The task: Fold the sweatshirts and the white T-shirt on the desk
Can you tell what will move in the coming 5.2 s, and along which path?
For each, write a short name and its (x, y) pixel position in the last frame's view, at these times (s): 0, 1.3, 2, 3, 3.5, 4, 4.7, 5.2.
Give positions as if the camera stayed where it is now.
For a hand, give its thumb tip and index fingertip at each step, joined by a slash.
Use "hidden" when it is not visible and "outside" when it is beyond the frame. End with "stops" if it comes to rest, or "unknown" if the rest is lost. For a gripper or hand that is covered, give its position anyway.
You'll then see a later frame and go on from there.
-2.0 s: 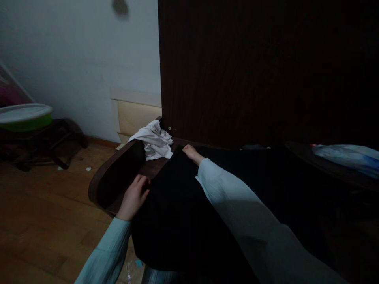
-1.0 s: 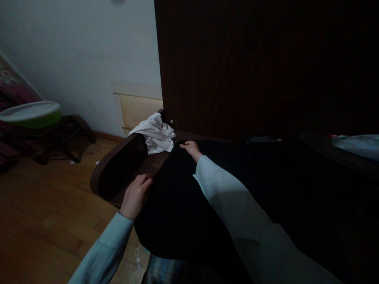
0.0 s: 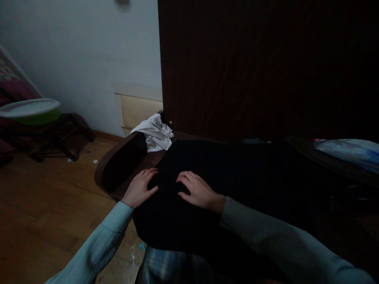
black sweatshirt: (213, 193) (213, 193) (213, 193) (213, 193) (213, 193) (213, 193) (213, 193) (225, 196)
left hand: (157, 186)/(159, 174) (152, 184)/(157, 183) (149, 185)/(155, 185) (149, 186)/(156, 185) (148, 186)/(156, 185) (151, 183)/(156, 182) (163, 188)/(158, 181) (166, 173)/(161, 176)
right hand: (181, 192)/(177, 182) (203, 179)/(192, 174) (211, 171)/(203, 171) (171, 195)/(166, 191) (171, 194)/(166, 190) (170, 197)/(167, 198) (207, 175)/(204, 170) (208, 177)/(202, 174)

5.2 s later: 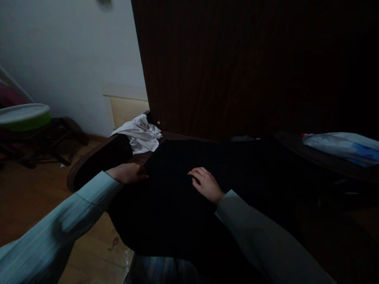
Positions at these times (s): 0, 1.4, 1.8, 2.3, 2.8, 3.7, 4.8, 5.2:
black sweatshirt: (198, 199) (202, 191) (202, 193) (203, 192) (201, 193) (200, 196) stops
left hand: (148, 175)/(144, 178) (168, 136)/(164, 142) (166, 138)/(164, 141) (167, 139)/(165, 137) (168, 138)/(167, 137) (170, 139)/(165, 144) (169, 137)/(164, 141) (171, 141)/(164, 141)
right hand: (193, 178)/(187, 175) (193, 177)/(187, 172) (192, 176)/(188, 170) (193, 175)/(187, 171) (185, 186)/(181, 176) (187, 182)/(183, 177) stops

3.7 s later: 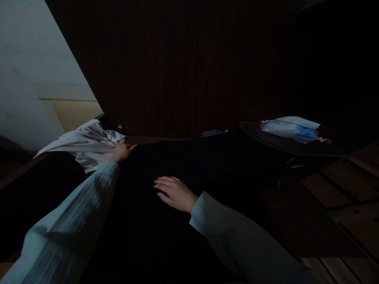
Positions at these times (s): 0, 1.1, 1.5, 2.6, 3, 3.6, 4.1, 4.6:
black sweatshirt: (175, 207) (175, 208) (177, 208) (169, 203) (169, 203) (167, 207) (169, 204) (168, 208)
left hand: (136, 146)/(132, 152) (133, 144)/(129, 149) (138, 147)/(131, 149) (178, 155)/(175, 160) stops
right hand: (158, 195)/(152, 190) (159, 195)/(154, 186) (158, 194)/(153, 187) (163, 186)/(158, 186) (196, 175)/(189, 174) (280, 166)/(282, 167) (300, 131)/(307, 129) (231, 179)/(221, 167)

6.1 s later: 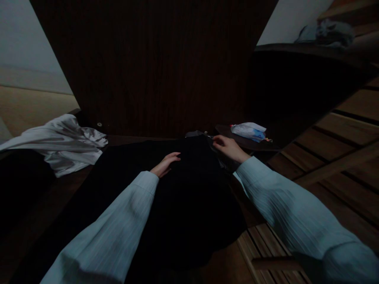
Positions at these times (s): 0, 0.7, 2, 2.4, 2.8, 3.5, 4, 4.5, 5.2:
left hand: (179, 161)/(182, 155) (184, 163)/(186, 157) (184, 162)/(183, 160) (183, 163)/(183, 159) (182, 162)/(183, 159) (183, 167)/(181, 168) (174, 155)/(172, 160) (168, 149)/(170, 159) (147, 145)/(151, 147)
right hand: (214, 145)/(210, 141) (212, 143)/(206, 138) (225, 191)/(220, 185) (205, 197)/(201, 196) (209, 199)/(205, 199) (205, 202)/(202, 201) (205, 201)/(202, 201) (173, 183)/(171, 176) (152, 148)/(149, 150)

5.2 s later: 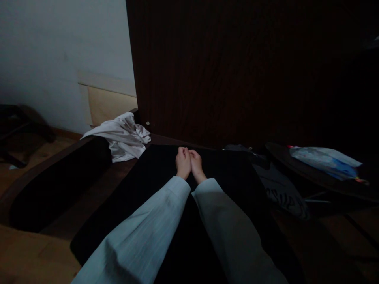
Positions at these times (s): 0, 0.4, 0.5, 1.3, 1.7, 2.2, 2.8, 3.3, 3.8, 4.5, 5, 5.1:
black sweatshirt: (182, 209) (181, 211) (180, 211) (169, 213) (171, 213) (171, 214) (165, 210) (161, 205) (159, 211) (167, 211) (164, 214) (164, 214)
left hand: (185, 149)/(187, 152) (183, 153)/(186, 152) (184, 155)/(186, 153) (173, 153)/(173, 149) (175, 154)/(174, 151) (163, 164)/(163, 158) (146, 149)/(142, 152) (140, 145)/(137, 141) (131, 151)/(129, 141) (149, 183)/(152, 170) (139, 190)/(144, 174) (140, 190)/(144, 174)
right hand: (188, 153)/(185, 155) (190, 156)/(186, 153) (190, 156)/(186, 153) (176, 156)/(174, 149) (184, 151)/(177, 148) (180, 155)/(175, 153) (180, 155)/(174, 154) (174, 157)/(175, 152) (162, 159)/(166, 152) (194, 189)/(192, 175) (188, 190)/(187, 175) (187, 188)/(188, 172)

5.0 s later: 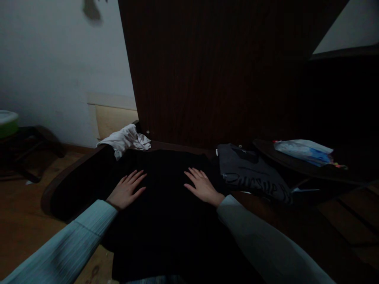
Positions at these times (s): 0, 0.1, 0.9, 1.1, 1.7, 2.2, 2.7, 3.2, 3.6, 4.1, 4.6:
right hand: (185, 185)/(184, 173) (184, 184)/(185, 171) (182, 183)/(186, 168) (183, 187)/(185, 174) (183, 191)/(181, 191) (180, 202)/(178, 204) (165, 174)/(162, 176) (160, 179)/(155, 178) (157, 185)/(154, 183) (160, 182)/(154, 182) (158, 180)/(157, 183)

